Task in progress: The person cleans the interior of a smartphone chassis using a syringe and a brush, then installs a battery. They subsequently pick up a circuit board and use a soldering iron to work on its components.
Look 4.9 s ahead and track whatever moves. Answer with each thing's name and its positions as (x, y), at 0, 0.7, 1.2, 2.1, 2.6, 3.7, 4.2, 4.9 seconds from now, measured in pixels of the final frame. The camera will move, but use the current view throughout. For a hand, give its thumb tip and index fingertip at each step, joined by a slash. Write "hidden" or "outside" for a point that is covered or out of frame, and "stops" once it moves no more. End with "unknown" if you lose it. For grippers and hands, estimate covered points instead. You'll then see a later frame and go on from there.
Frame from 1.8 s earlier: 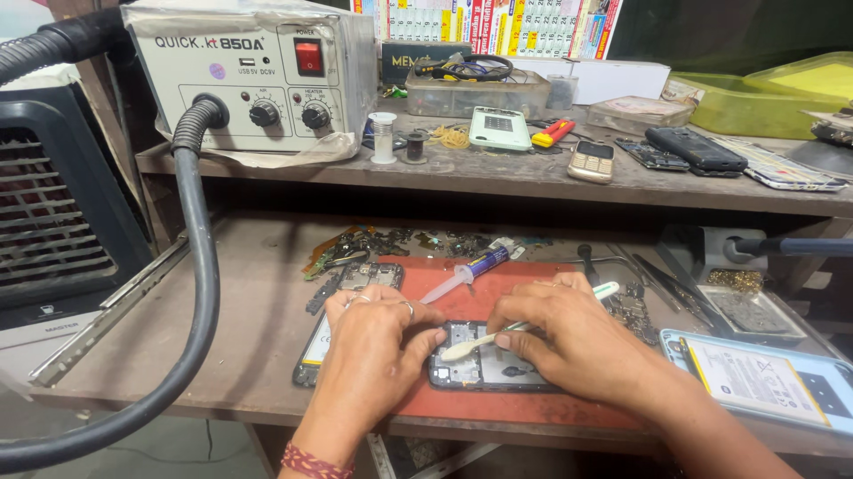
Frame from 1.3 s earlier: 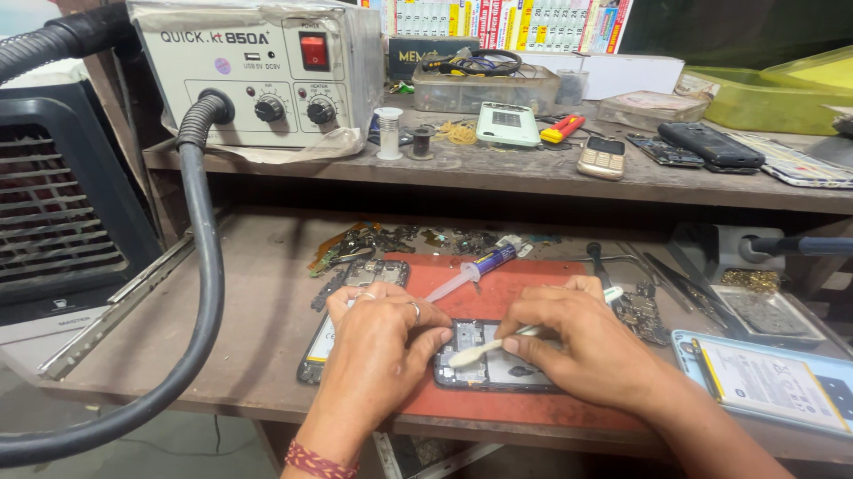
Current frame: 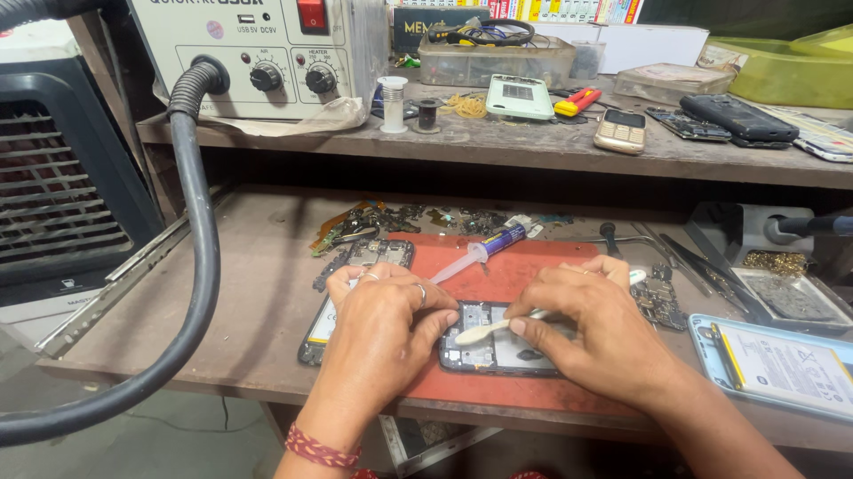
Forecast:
white toothbrush: (546, 311) (544, 319) (543, 317) (541, 340) (543, 359) (543, 322) (531, 314) (531, 321)
left hand: (451, 318)/(449, 315) (451, 317)/(447, 314) (451, 317)/(449, 316) (452, 334)/(450, 333) (458, 350)/(458, 347) (450, 322)/(450, 322) (441, 318)/(450, 318) (445, 316)/(449, 318)
right hand: (519, 330)/(521, 325) (517, 336)/(518, 335) (516, 334)/(517, 333) (513, 360)/(514, 353) (516, 380)/(517, 372) (516, 340)/(514, 332) (505, 340)/(505, 333) (507, 352)/(506, 342)

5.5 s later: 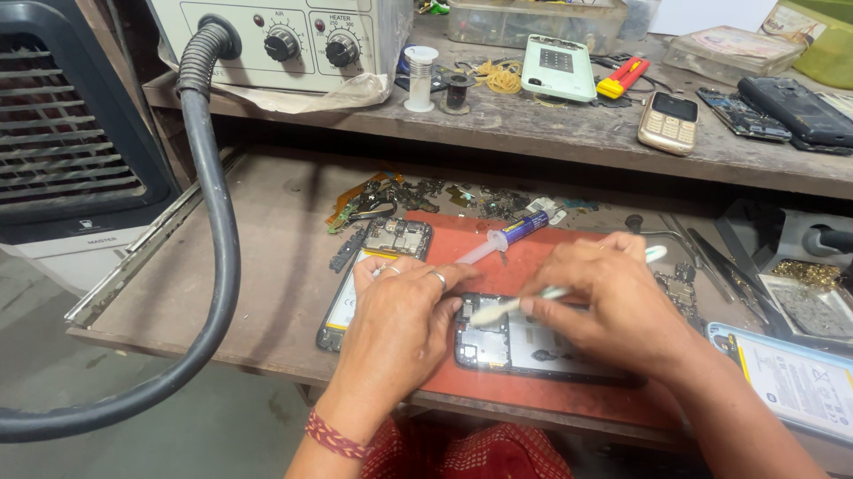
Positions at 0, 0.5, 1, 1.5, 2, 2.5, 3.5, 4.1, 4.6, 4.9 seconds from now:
white toothbrush: (562, 289) (568, 274) (553, 277) (573, 282) (577, 290) (608, 294) (624, 294) (627, 316) (629, 326) (691, 300)
left hand: (456, 301)/(474, 278) (457, 301)/(473, 278) (447, 302)/(475, 267) (461, 307)/(479, 275) (462, 307)/(478, 283) (469, 309)/(477, 290) (532, 368)/(527, 296) (524, 373)/(528, 292) (519, 367)/(520, 297) (521, 368)/(522, 302)
right hand: (531, 311)/(532, 307) (528, 291)/(532, 277) (521, 297)/(521, 290) (534, 302)/(538, 291) (541, 308)/(539, 299) (566, 314)/(567, 303) (579, 313)/(577, 298) (575, 329)/(566, 315) (585, 342)/(577, 329) (629, 308)/(623, 296)

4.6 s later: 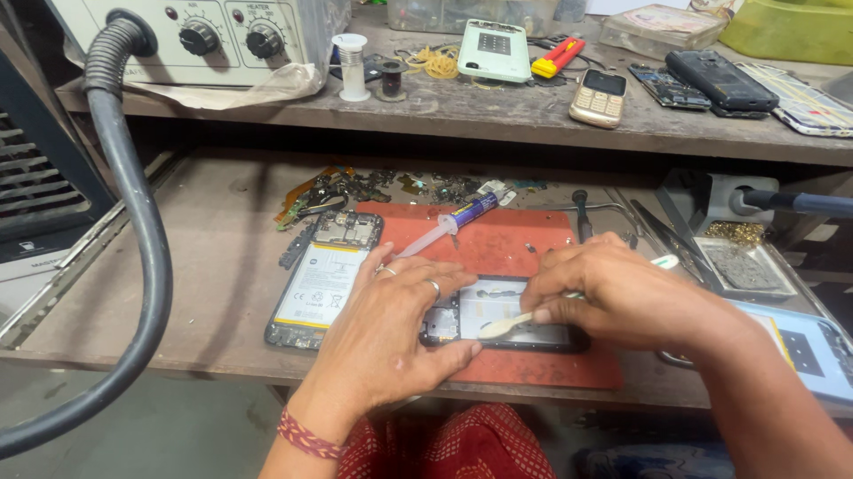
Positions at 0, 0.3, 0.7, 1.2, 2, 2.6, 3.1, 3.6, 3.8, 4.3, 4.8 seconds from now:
white toothbrush: (573, 299) (630, 269) (580, 295) (668, 282) (679, 315) (591, 288) (559, 310) (566, 309) (596, 304) (561, 280) (520, 280)
left hand: (469, 349)/(468, 281) (471, 349)/(469, 286) (473, 353)/(468, 284) (473, 349)/(465, 286) (474, 350)/(468, 293) (478, 358)/(473, 255) (460, 352)/(468, 255) (449, 347)/(464, 254) (452, 346)/(466, 255) (464, 355)/(453, 229) (422, 301)/(385, 190)
right hand: (533, 318)/(526, 307) (574, 282)/(570, 272) (535, 307)/(519, 292) (590, 288)/(592, 276) (605, 332)/(595, 314) (540, 297)/(530, 278) (520, 330)/(500, 314) (524, 328)/(510, 312) (552, 327)/(540, 323) (504, 284)/(493, 269) (469, 286)/(457, 271)

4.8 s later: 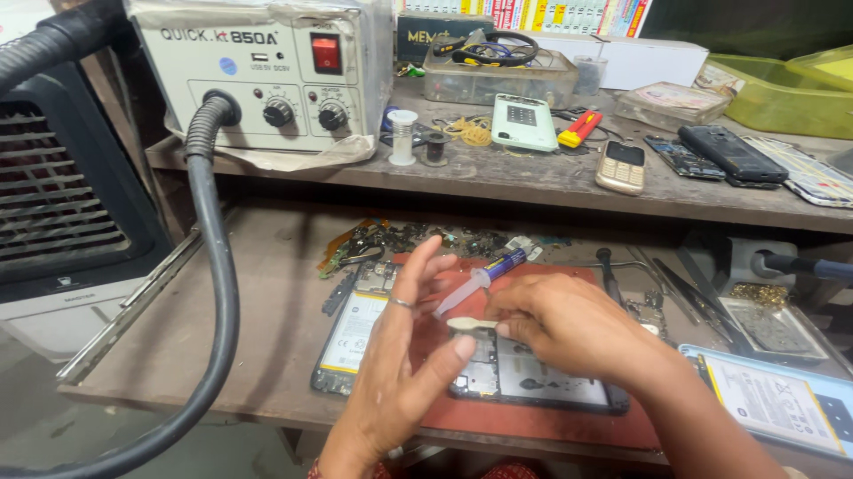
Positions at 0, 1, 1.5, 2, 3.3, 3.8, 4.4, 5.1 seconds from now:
white toothbrush: (549, 327) (560, 353) (586, 355) (684, 371) (563, 264) (554, 267) (559, 268) (582, 264)
left hand: (467, 343)/(430, 241) (488, 339)/(483, 282) (500, 348)/(490, 314) (509, 380)/(500, 334) (469, 269)/(476, 255) (468, 270)/(479, 258) (468, 273)/(486, 267) (536, 310)/(542, 295)
right hand: (500, 331)/(489, 316) (526, 358)/(510, 340) (554, 353)/(541, 332) (643, 366)/(651, 367) (554, 273)/(519, 269) (543, 276)/(522, 257) (576, 275)/(564, 266) (613, 321)/(602, 306)

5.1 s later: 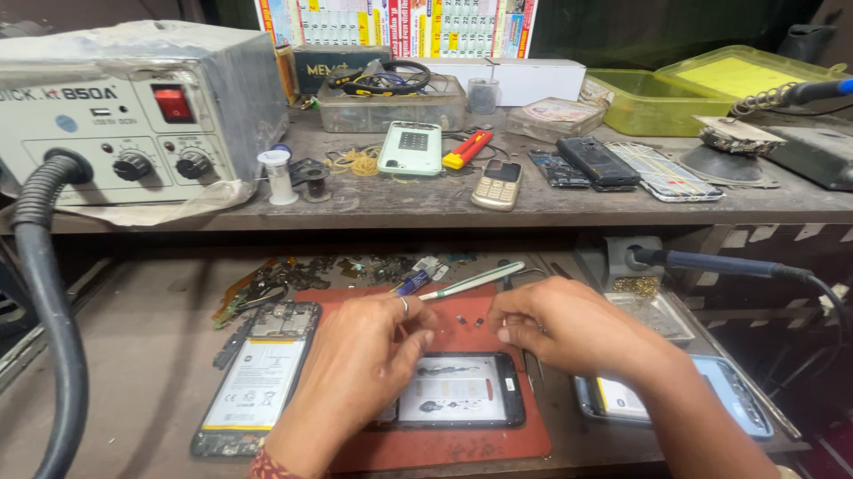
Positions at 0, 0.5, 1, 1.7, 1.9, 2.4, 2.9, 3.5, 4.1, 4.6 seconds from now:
white phone battery with yellow edges: (634, 397) (634, 397) (652, 390) (651, 392) (631, 378) (579, 364) (519, 349) (455, 299) (438, 300) (435, 310)
left hand: (423, 339)/(430, 322) (445, 336)/(465, 327) (448, 334)/(470, 325) (455, 338)/(474, 316) (457, 332)/(469, 315) (462, 321)/(462, 311) (483, 335)/(479, 266) (415, 310)/(410, 295) (401, 324)/(417, 291) (407, 306)/(404, 296)
right hand: (498, 338)/(491, 323) (571, 313)/(559, 294) (600, 389)/(566, 346) (600, 361)/(580, 350) (576, 353)/(569, 341) (538, 317)/(535, 317) (494, 292)/(484, 288) (495, 304)/(490, 292) (485, 314)/(466, 285) (463, 328)/(452, 306)

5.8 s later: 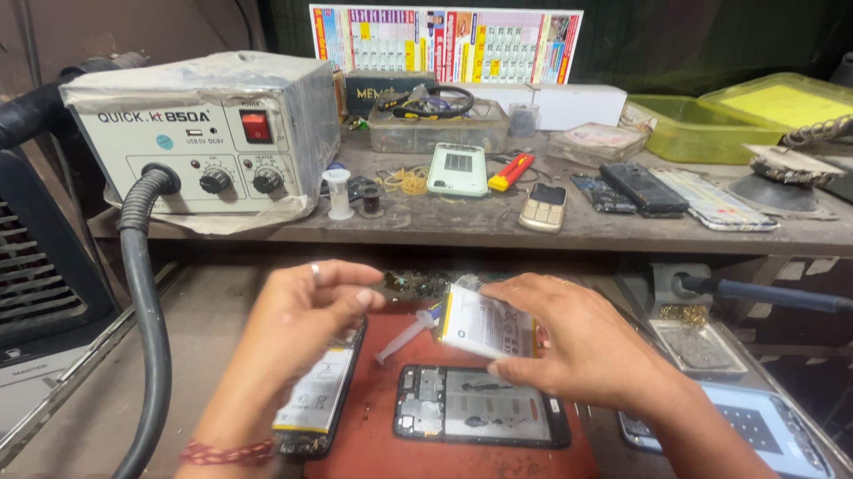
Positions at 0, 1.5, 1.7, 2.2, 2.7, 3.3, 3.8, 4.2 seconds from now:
white phone battery with yellow edges: (489, 326) (478, 341) (484, 344) (490, 387) (499, 399) (498, 408) stops
left hand: (371, 297)/(379, 277) (434, 317)/(439, 282) (439, 319)/(443, 281) (447, 361)/(452, 329) (457, 372)/(461, 339) (457, 385)/(460, 349) (455, 389)/(460, 349) (458, 395)/(468, 362)
right hand: (499, 370)/(485, 286) (486, 391)/(469, 308) (493, 395)/(468, 307) (497, 436)/(443, 340) (501, 433)/(478, 359) (533, 366)/(511, 346) (532, 366)/(511, 341) (522, 397)/(518, 369)

